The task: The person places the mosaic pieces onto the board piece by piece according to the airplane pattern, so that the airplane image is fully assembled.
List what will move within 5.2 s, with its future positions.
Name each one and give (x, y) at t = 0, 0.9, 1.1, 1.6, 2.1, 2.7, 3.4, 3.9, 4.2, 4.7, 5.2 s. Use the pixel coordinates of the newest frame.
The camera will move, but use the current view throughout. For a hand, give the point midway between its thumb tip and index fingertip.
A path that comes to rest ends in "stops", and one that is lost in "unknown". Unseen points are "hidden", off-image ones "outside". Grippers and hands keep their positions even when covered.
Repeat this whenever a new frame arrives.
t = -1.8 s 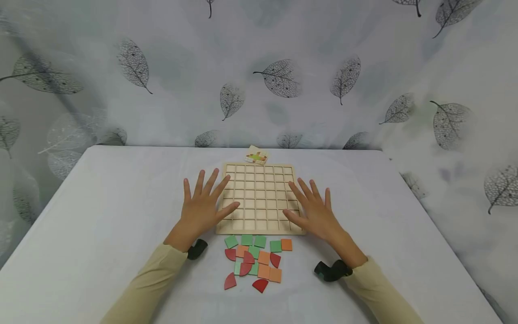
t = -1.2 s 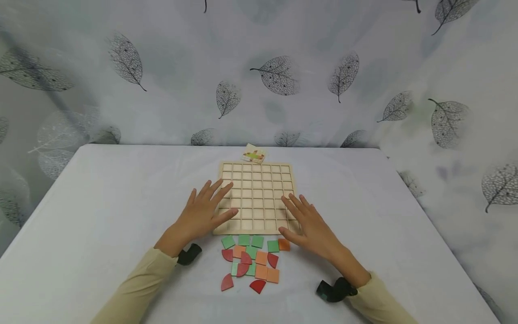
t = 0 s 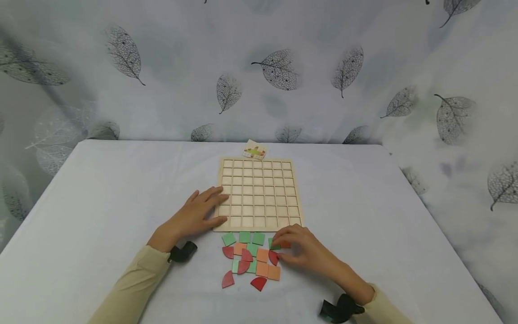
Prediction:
red quarter-circle tile: (274, 258) (274, 259) (274, 263) (274, 268) (274, 270) (279, 262) (285, 237) (289, 224) (289, 217) (290, 206) (290, 197)
right hand: (277, 253) (277, 263) (276, 265) (275, 269) (278, 273) (283, 265) (289, 240) (292, 228) (294, 221) (295, 209) (294, 199)

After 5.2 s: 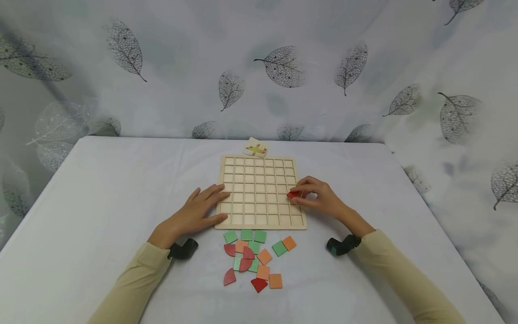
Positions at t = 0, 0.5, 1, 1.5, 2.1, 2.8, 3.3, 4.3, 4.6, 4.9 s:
red quarter-circle tile: (292, 195) (292, 184) stops
right hand: (296, 197) (294, 185) (295, 183) (293, 180) (293, 181) (294, 188) (294, 193) (288, 218) (288, 226) (290, 239)

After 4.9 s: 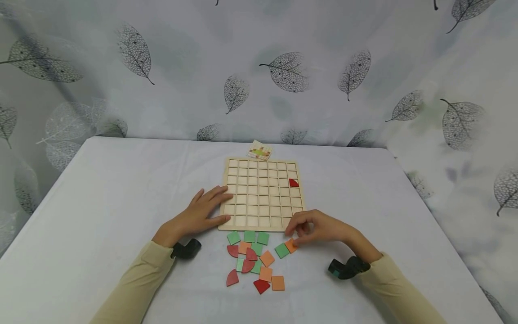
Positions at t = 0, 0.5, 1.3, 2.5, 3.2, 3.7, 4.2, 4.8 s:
orange square tile: (291, 246) (292, 245) (292, 242) (296, 215) (299, 196) (296, 191) stops
right hand: (293, 241) (292, 249) (293, 247) (297, 216) (300, 198) stops

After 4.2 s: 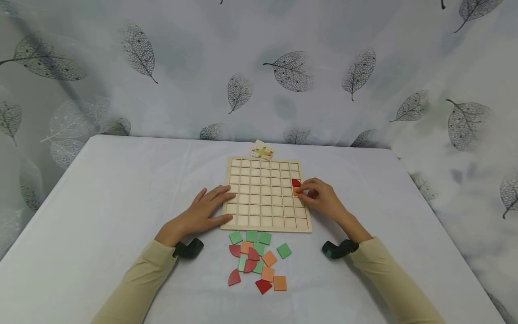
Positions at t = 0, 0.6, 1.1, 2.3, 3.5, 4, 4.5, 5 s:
right hand: (300, 195) (301, 196) (300, 200) (280, 215) (256, 254) (256, 262) (252, 264) (256, 265)

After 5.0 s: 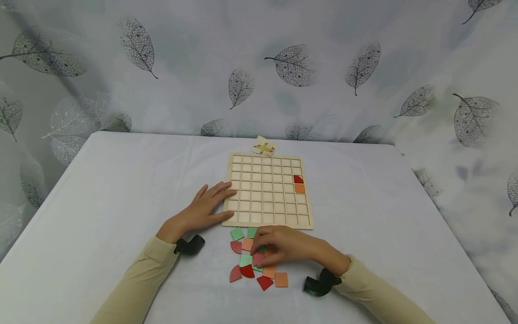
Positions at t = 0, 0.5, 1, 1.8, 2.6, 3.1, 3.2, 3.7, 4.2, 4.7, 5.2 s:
red quarter-circle tile: (258, 258) (261, 255) (270, 244) (285, 228) (296, 209) (301, 199) stops
right hand: (257, 263) (260, 257) (268, 247) (284, 231) (297, 212) (300, 201) (300, 200) (300, 198) (300, 200) (298, 202) (289, 214)

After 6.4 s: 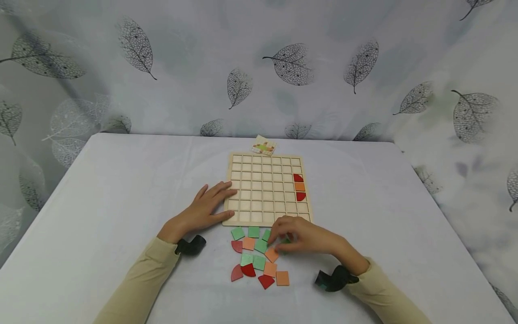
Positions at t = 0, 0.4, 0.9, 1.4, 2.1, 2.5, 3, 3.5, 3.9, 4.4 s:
orange square tile: (272, 255) (272, 255) (273, 255) (272, 254) (279, 240) (283, 230) (287, 219) (289, 209) (291, 200) (290, 197)
right hand: (275, 249) (273, 259) (273, 260) (273, 258) (282, 244) (285, 233) (288, 223) (292, 212) (293, 203) (292, 200)

